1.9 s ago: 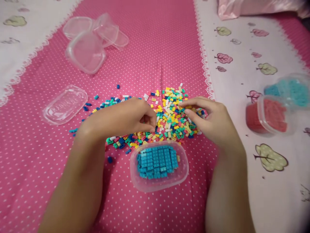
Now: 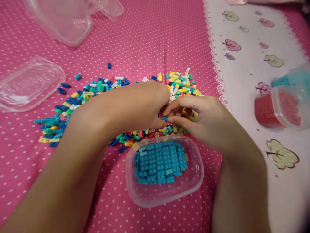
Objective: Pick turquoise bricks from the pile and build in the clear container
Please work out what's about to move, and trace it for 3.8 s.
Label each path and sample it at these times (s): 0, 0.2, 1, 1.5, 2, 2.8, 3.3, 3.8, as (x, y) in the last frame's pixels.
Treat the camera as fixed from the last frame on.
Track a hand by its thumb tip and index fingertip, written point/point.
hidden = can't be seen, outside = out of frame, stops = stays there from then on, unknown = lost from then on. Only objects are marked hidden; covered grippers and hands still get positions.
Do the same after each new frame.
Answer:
small turquoise brick: (165, 118) (165, 117) (187, 168) (179, 179) (178, 175) (177, 175) stops
left hand: (161, 120)/(155, 120) (161, 119)/(154, 119) (171, 150)/(171, 147) (161, 138)/(154, 140) (163, 141)/(158, 140) (160, 139)/(152, 139) stops
right hand: (169, 118)/(164, 119) (169, 117)/(164, 118) (190, 167)/(191, 172) (189, 171)/(182, 182) (187, 163)/(181, 177) (187, 166)/(177, 174) (184, 165)/(174, 172) (186, 165)/(174, 174)

